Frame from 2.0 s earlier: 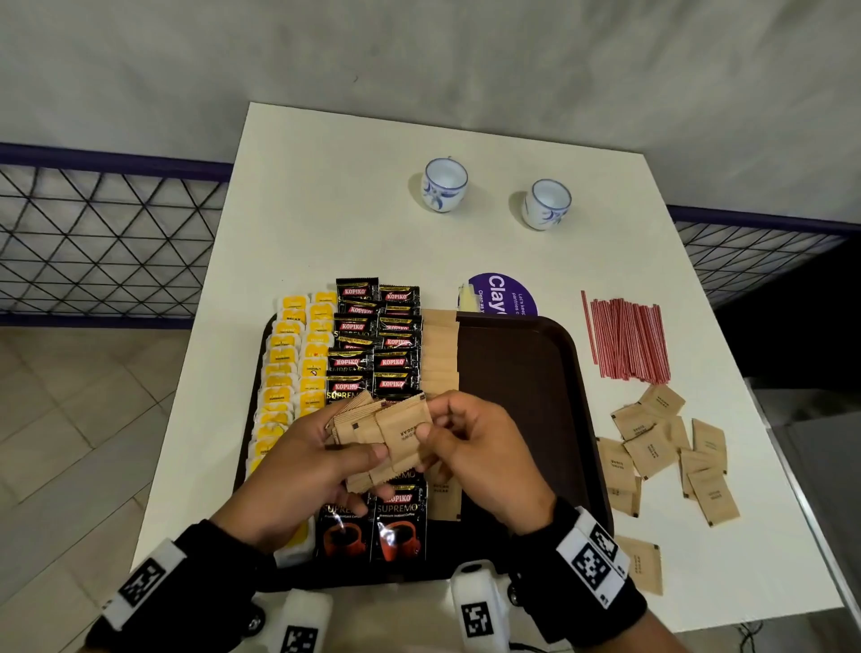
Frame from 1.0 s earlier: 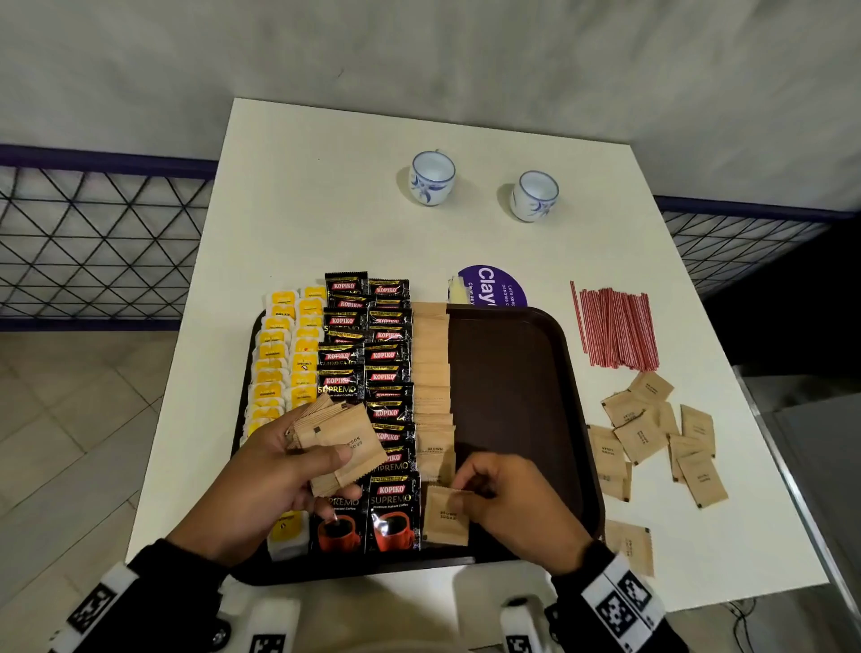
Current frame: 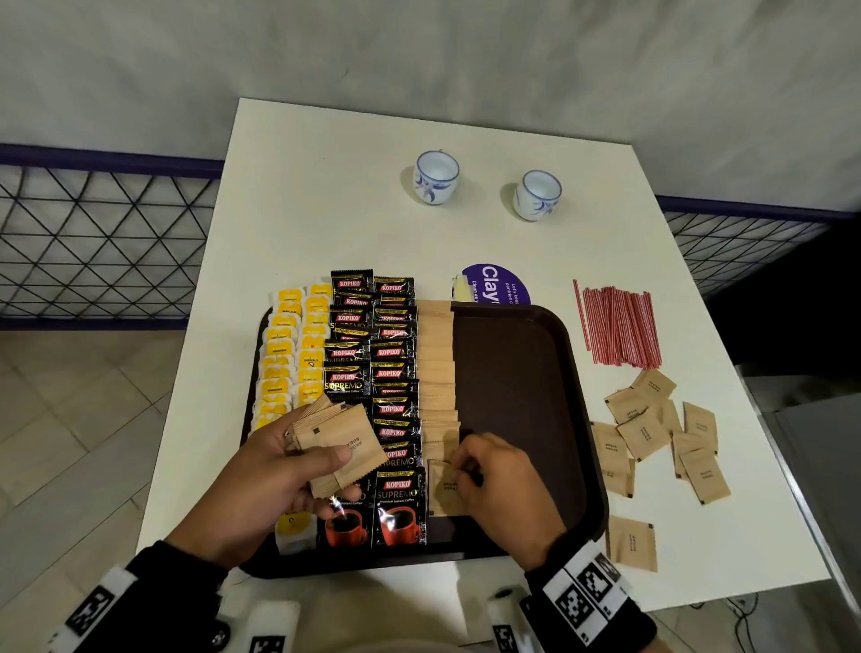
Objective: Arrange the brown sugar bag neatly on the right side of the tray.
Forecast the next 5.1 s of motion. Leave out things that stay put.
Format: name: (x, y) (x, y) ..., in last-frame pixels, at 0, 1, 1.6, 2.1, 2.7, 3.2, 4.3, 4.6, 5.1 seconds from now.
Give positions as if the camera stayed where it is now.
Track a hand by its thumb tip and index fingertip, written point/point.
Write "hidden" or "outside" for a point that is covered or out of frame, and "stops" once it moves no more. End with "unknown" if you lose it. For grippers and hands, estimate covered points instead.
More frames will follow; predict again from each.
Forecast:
stack of brown sugar packets: (336, 442) (352, 441) (360, 446) (347, 460) (353, 461) (358, 457) (383, 419) (380, 415) (362, 436)
brown sugar packet: hidden (378, 455) (467, 426) (465, 493) (444, 499) (443, 500) (444, 503) (444, 503) hidden
brown sugar packet: hidden hidden hidden hidden hidden hidden (412, 455) (457, 449) (451, 503)
left hand: (346, 453)/(350, 417) (370, 465)/(369, 422) (386, 463)/(387, 417) (372, 475)/(376, 429) (377, 476)/(380, 432) (392, 483)/(385, 430) (411, 451)/(414, 412) (404, 434)/(399, 395) (385, 456)/(387, 410)
right hand: (461, 475)/(452, 474) (455, 464)/(456, 456) (464, 449)/(493, 447) (476, 473)/(469, 474) (450, 481)/(452, 480) (451, 468)/(458, 466) (427, 451)/(414, 411) (471, 445)/(452, 426) (462, 480)/(456, 485)

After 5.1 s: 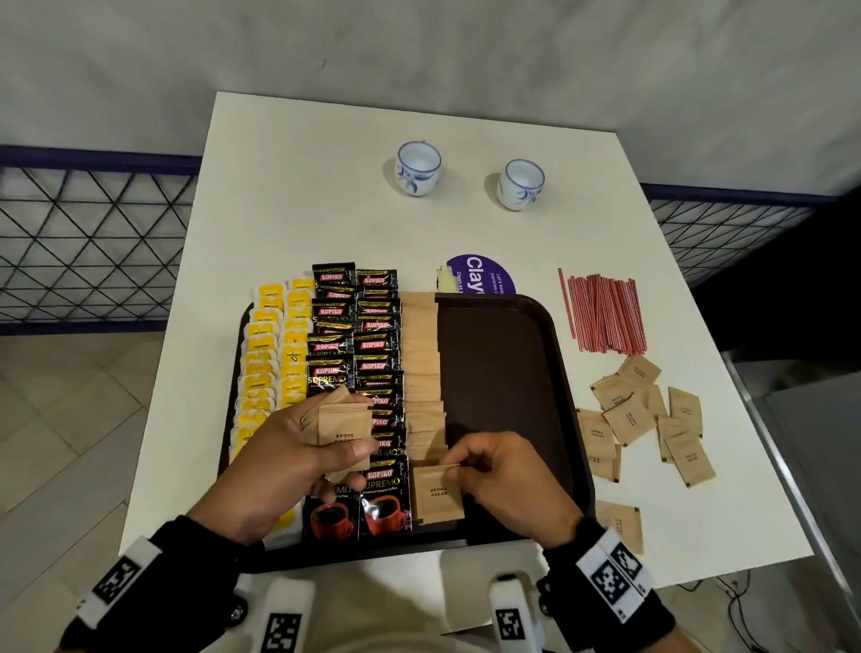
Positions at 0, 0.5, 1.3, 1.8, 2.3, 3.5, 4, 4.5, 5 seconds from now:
stack of brown sugar packets: (344, 428) (349, 429) (370, 392) (393, 375) (374, 341) (346, 363) (348, 365) (376, 359) (372, 334)
brown sugar packet: hidden hidden (426, 403) (438, 383) (464, 330) (452, 291) (452, 293) (457, 262) (457, 262)
left hand: (368, 448)/(370, 402) (375, 450)/(374, 407) (404, 424)/(407, 386) (420, 400)/(424, 370) (404, 351)/(408, 329) (377, 378)/(383, 354) (378, 380)/(380, 359) (384, 370)/(394, 344) (399, 353)/(404, 328)
right hand: (448, 470)/(442, 475) (442, 485)/(444, 479) (431, 410)/(436, 400) (431, 411)/(427, 394) (474, 348)/(473, 341) (460, 288)/(457, 288) (458, 288)/(454, 283) (436, 320)/(435, 308) (429, 355)/(431, 347)

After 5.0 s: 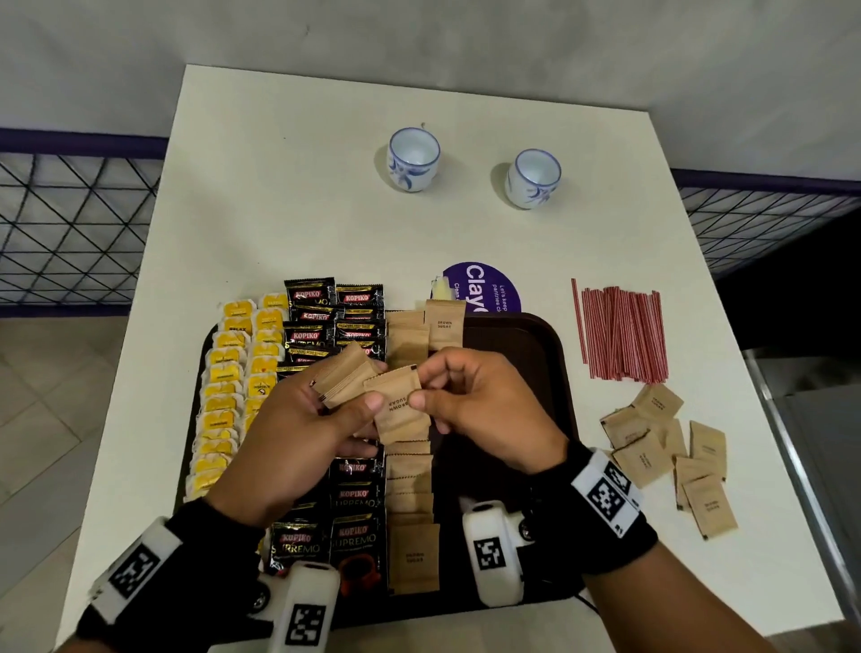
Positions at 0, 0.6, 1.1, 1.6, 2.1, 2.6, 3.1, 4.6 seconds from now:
stack of brown sugar packets: (344, 377) (345, 385) (338, 390) (338, 390) (339, 391) (354, 393) (345, 375) hidden
brown sugar packet: (398, 400) (478, 350) (459, 342) (442, 334) (441, 334) (445, 319) stops
brown sugar packet: hidden hidden hidden hidden hidden hidden (381, 385) (452, 345)
left hand: (375, 399)/(382, 368) (362, 398)/(375, 375) (353, 401)/(364, 378) (352, 406)/(364, 381) (352, 408)/(364, 385) (363, 417)/(376, 386) (377, 392)/(388, 374) (368, 406)/(382, 397)
right hand: (411, 400)/(414, 388) (492, 358)/(499, 328) (479, 326)/(468, 325) (454, 321)/(459, 316) (465, 318)/(464, 312) (435, 337)/(444, 329) (397, 417)/(399, 373) (467, 328)/(459, 324)

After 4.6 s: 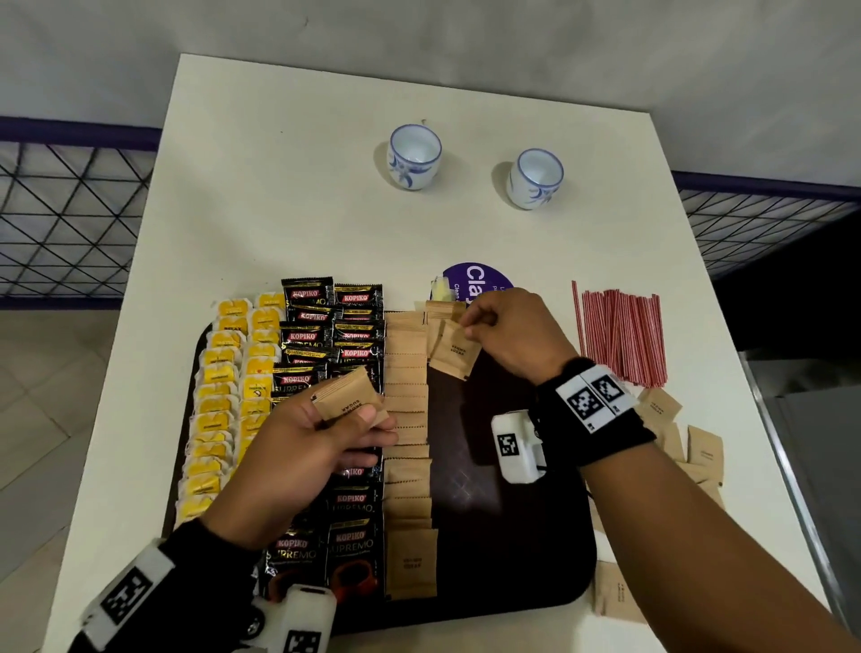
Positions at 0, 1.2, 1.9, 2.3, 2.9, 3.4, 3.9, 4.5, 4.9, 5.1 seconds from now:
brown sugar packet: (347, 397) (344, 397) (366, 391) (409, 384) (437, 405) (453, 363) stops
small pile of brown sugar packets: (704, 462) (704, 462) (704, 462) (704, 462) (704, 462) (704, 462) (704, 462) (704, 462) (704, 462) (717, 490)
left hand: (367, 410)/(382, 401) (364, 410)/(378, 398) (381, 413)/(395, 394) (402, 403)/(405, 391) (419, 399)/(424, 375) (386, 446)/(398, 436) (387, 449)/(402, 438) (396, 448)/(410, 440) (513, 487)/(527, 468) (582, 538)/(585, 490)
right hand: (467, 330)/(460, 327) (454, 320)/(437, 317) (454, 340)/(441, 329) (416, 394)/(423, 395) (451, 398)/(451, 391) (471, 360)/(474, 357) (474, 357)/(469, 361) (512, 354)/(512, 359) (689, 482)/(714, 428) (701, 504)/(721, 435)

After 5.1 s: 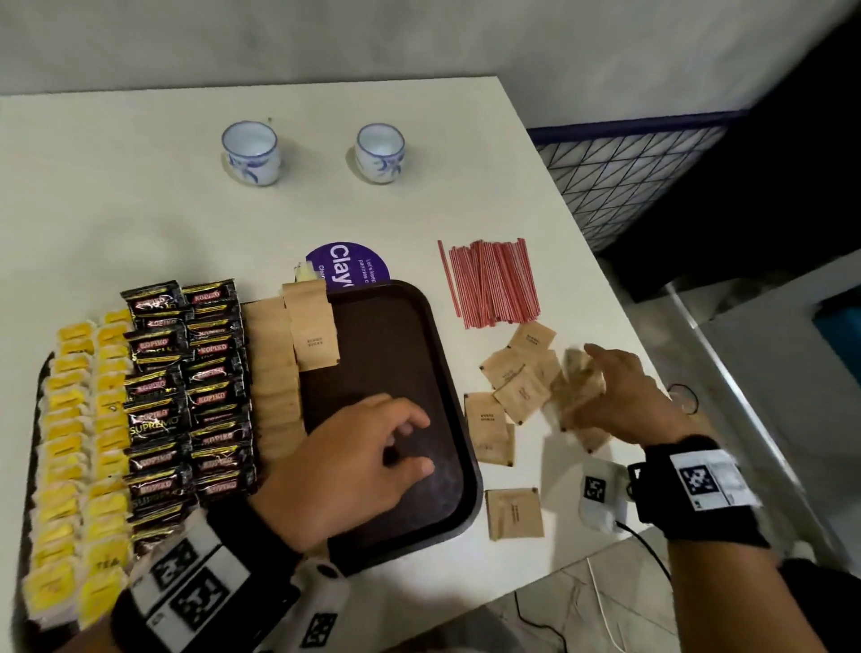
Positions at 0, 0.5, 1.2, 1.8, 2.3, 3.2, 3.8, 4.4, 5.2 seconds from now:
stack of brown sugar packets: (490, 428) (490, 428) (507, 441) (515, 387) (462, 395) (324, 410) (231, 404) (216, 399) (177, 435)
small bunch of brown sugar packets: (519, 372) (519, 372) (522, 362) (530, 366) (503, 370) (369, 416) hidden hidden hidden
brown sugar packet: hidden hidden hidden hidden hidden hidden (296, 409) (282, 405) (331, 362)
left hand: (435, 463)/(437, 420) (495, 483)/(489, 435) (509, 481)/(507, 402) (519, 427)/(518, 412) (460, 396)/(469, 390) (336, 412)/(334, 387) (248, 408)/(246, 380) (240, 413)/(230, 380) (181, 443)/(173, 409)
right hand: (573, 413)/(587, 349) (573, 426)/(565, 367) (508, 393)/(537, 335) (525, 396)/(540, 355) (517, 398)/(515, 355) (357, 421)/(351, 383) (294, 408)/(301, 385) (292, 394)/(295, 385) (340, 342)/(339, 342)

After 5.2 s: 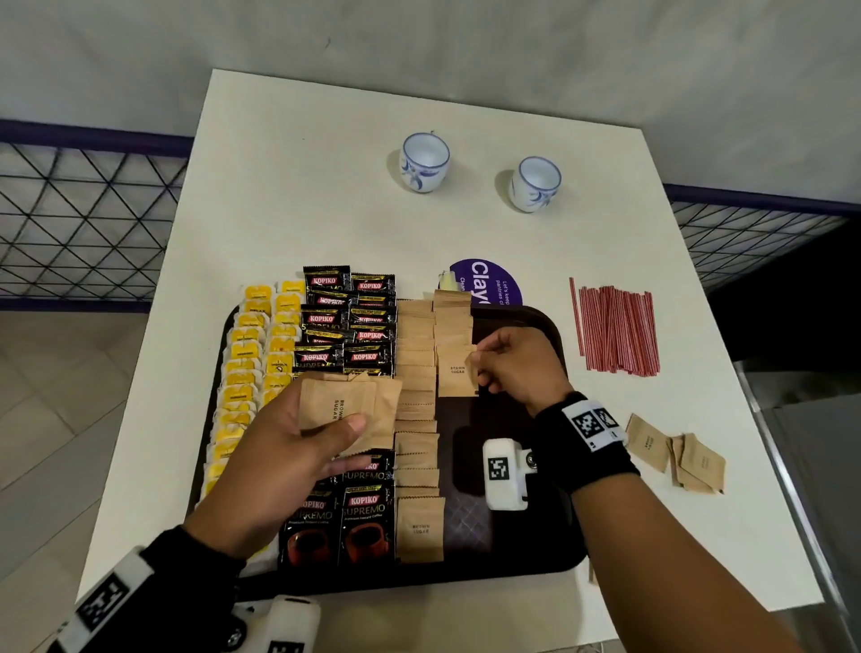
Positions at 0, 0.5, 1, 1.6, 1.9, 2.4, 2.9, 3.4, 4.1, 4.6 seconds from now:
stack of brown sugar packets: (350, 411) (356, 413) (361, 413) (380, 401) (398, 406) (401, 418) (383, 405) (381, 405) (380, 412) (385, 413)
brown sugar packet: hidden hidden hidden (393, 398) (416, 393) (425, 375) (486, 362) (473, 378) (456, 378) (454, 376)
left hand: (357, 419)/(354, 387) (361, 421)/(361, 388) (367, 423)/(366, 391) (405, 418)/(401, 387) (414, 420)/(411, 388) (400, 431)/(403, 388) (380, 427)/(383, 388) (377, 426)/(379, 385) (376, 434)/(379, 394) (379, 433)/(384, 392)
right hand: (477, 356)/(477, 355) (481, 351)/(474, 353) (472, 351)/(472, 354) (407, 394)/(420, 383) (425, 398)/(426, 378) (445, 376)/(453, 376) (505, 356)/(503, 353) (492, 367)/(486, 360) (469, 363)/(474, 354) (470, 361)/(475, 351)

